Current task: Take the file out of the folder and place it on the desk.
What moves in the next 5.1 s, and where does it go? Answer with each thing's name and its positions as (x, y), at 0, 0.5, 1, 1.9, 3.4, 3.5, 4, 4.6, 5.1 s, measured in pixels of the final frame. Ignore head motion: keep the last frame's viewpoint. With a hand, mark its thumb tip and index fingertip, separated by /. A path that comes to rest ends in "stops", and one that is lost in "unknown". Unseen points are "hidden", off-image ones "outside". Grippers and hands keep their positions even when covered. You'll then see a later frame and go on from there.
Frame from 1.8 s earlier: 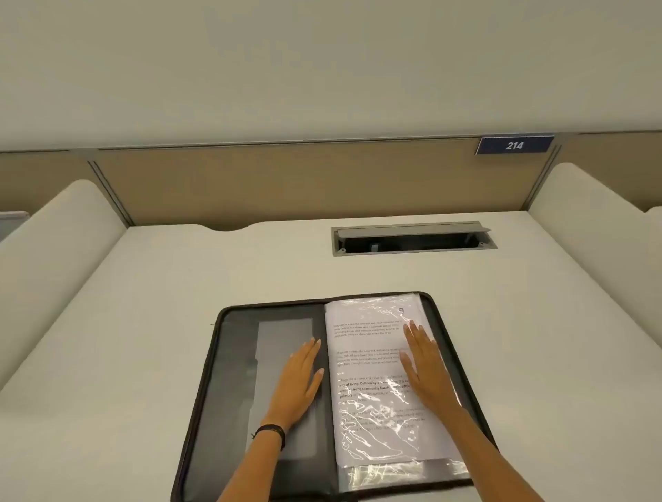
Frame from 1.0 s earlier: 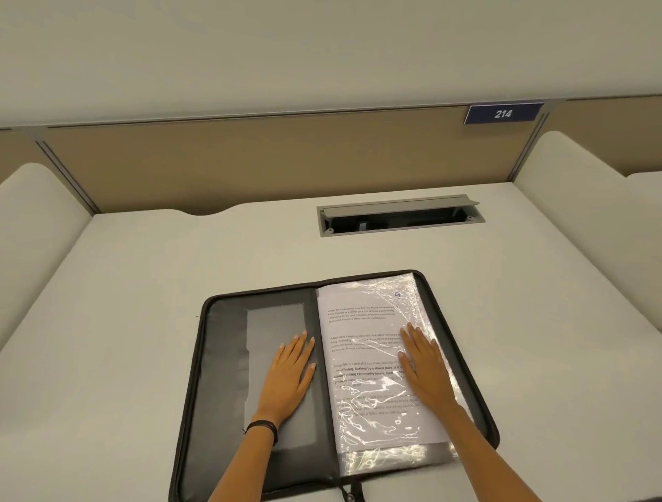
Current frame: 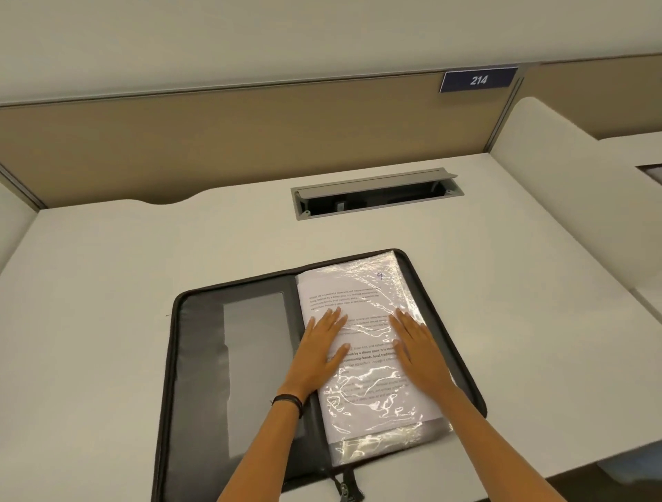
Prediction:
left hand: (350, 340)/(346, 312) (360, 294)/(341, 272) (356, 296)/(340, 274) (354, 298)/(340, 276) (350, 296)/(338, 284) (350, 297)/(338, 279) (357, 295)/(339, 277) (355, 296)/(344, 286) (351, 289)/(344, 279)
right hand: (396, 338)/(391, 314) (405, 319)/(391, 314) (375, 288)/(370, 271) (375, 289)/(377, 263) (361, 288)/(355, 271) (363, 290)/(356, 276) (366, 296)/(358, 288) (352, 261)/(346, 268) (353, 273)/(355, 277)

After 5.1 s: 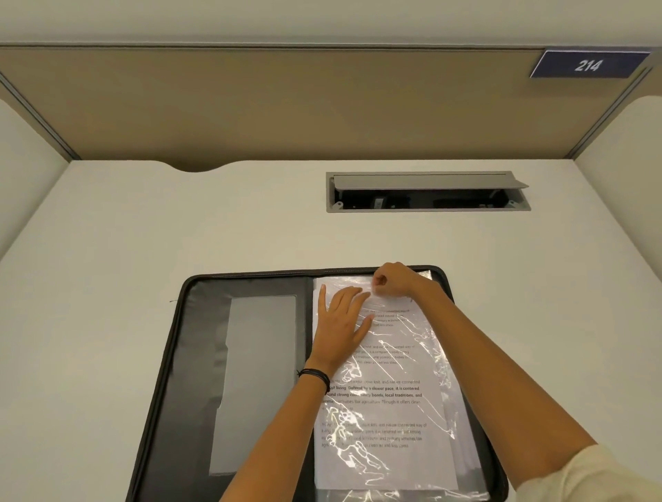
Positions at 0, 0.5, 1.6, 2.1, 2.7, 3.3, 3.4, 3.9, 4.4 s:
printed paper sheet: (381, 378) (381, 365) (361, 238) (333, 167) (389, 249) (471, 321) (478, 335) (512, 314) (539, 313)
left hand: (372, 311)/(367, 296) (319, 304)/(313, 280) (327, 311)/(320, 284) (321, 307)/(317, 288) (317, 300)/(263, 262) (372, 318)/(379, 310) (382, 321)/(388, 314) (447, 324)/(448, 315) (432, 325)/(420, 301)
right hand: (379, 289)/(380, 292) (376, 279)/(376, 283) (368, 152)/(362, 157) (377, 98)/(372, 104) (464, 197)/(455, 193) (551, 231)/(542, 223) (576, 237)/(568, 223) (487, 343)/(479, 321) (521, 346)/(529, 319)

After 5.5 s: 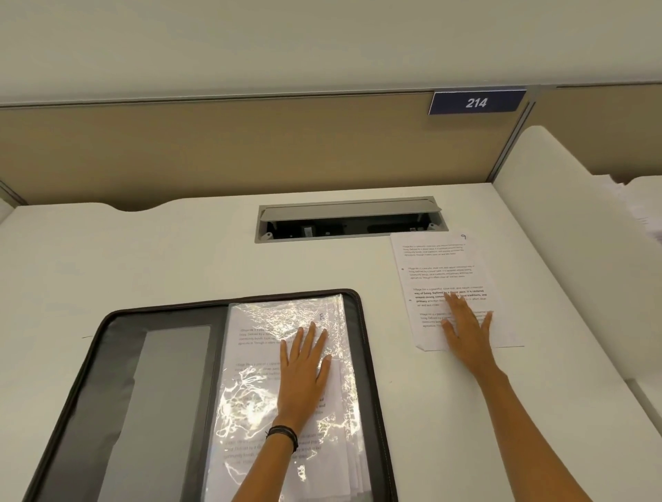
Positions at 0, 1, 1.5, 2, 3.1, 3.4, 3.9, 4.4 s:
black zip folder: (212, 406) (215, 414) (181, 379) (188, 373) (207, 366) stops
clear plastic sleeve: (287, 400) (287, 400) (287, 400) (287, 400) (287, 400) (234, 426) (223, 422) (197, 341)
left hand: (327, 353)/(324, 330) (261, 349)/(230, 334) (277, 328)/(246, 304) (296, 360)/(267, 314) (263, 477)/(282, 394) (262, 436)/(282, 399) (259, 402)/(266, 363) (273, 400)/(284, 356)
right hand: (447, 321)/(448, 295) (368, 349)/(369, 358) (332, 429)/(337, 421) (310, 375)/(312, 386) (344, 384)/(332, 383) (328, 380)/(333, 384) (306, 385)/(300, 356) (306, 297)/(292, 298)

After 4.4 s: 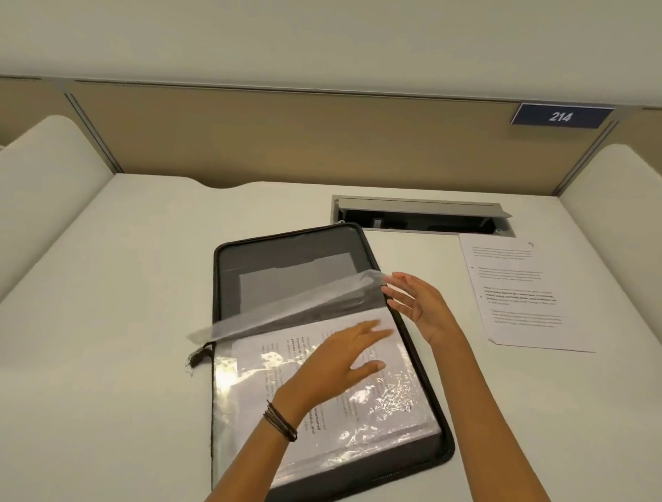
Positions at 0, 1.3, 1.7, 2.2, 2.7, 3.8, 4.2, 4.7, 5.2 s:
printed paper sheet marked 2: (326, 383) (326, 383) (326, 383) (326, 383) (324, 386) (364, 374) (359, 372) (395, 360) (450, 335)
clear plastic sleeve: (295, 305) (296, 281) stops
left hand: (385, 359)/(393, 323) (390, 387)/(366, 344) (385, 383)/(368, 349) (381, 378)/(368, 340) (380, 378)/(366, 340) (383, 380)/(370, 341) (385, 381)/(368, 342) (383, 374)/(372, 340) (393, 355)/(382, 324)
right hand: (404, 276)/(390, 275) (420, 353)/(413, 345) (419, 360)/(408, 354) (408, 365)/(406, 358) (400, 367)/(406, 369) (465, 352)/(466, 360) (444, 403)/(444, 395) (497, 373)/(500, 364) (515, 361)/(514, 354)

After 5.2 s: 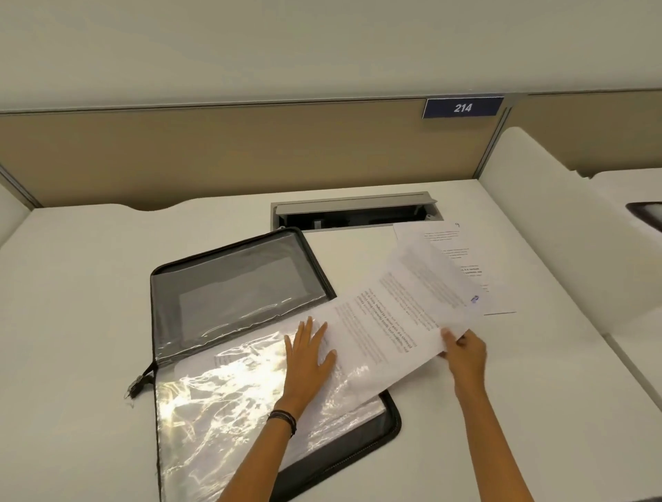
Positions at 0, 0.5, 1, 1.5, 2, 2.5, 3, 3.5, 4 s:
printed paper sheet marked 2: (388, 319) (444, 315) (447, 329) (448, 271) stops
clear plastic sleeve: (261, 400) (261, 400) (261, 400) (261, 400) (261, 400) (261, 400) (265, 393) (259, 383) (239, 331)
left hand: (335, 346)/(324, 320) (369, 336)/(363, 300) (394, 334)/(390, 307) (426, 301)/(414, 283) (408, 309)/(400, 291) (351, 381)/(337, 328) (325, 369)/(329, 345) (316, 363)/(316, 333) (276, 327)/(287, 304)
right hand: (444, 332)/(443, 325) (499, 317)/(493, 321) (507, 310)/(492, 316) (505, 310)/(487, 310) (455, 335)/(451, 327) (379, 347)/(368, 347) (379, 345)/(368, 346) (335, 344)/(327, 328) (325, 285)/(306, 294)

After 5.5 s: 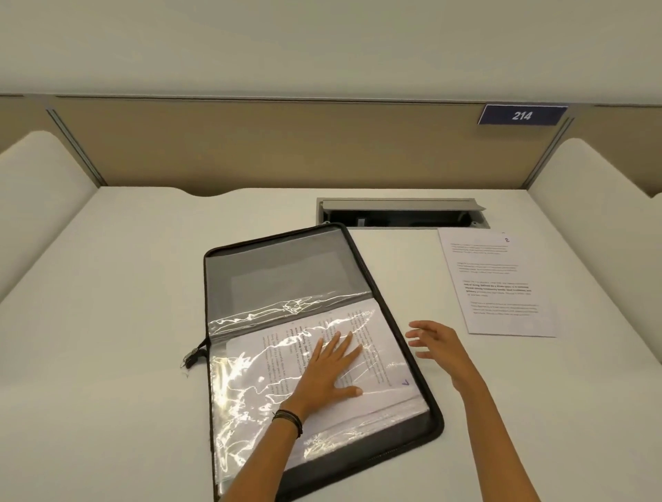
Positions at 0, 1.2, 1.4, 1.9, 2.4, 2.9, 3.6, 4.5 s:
right hand: (419, 331)/(408, 326) (399, 365)/(405, 357) (398, 365)/(406, 359) (394, 364)/(406, 367) (399, 362)/(408, 367) (385, 353)/(390, 328) (391, 352)/(397, 341) (391, 348)/(393, 337)

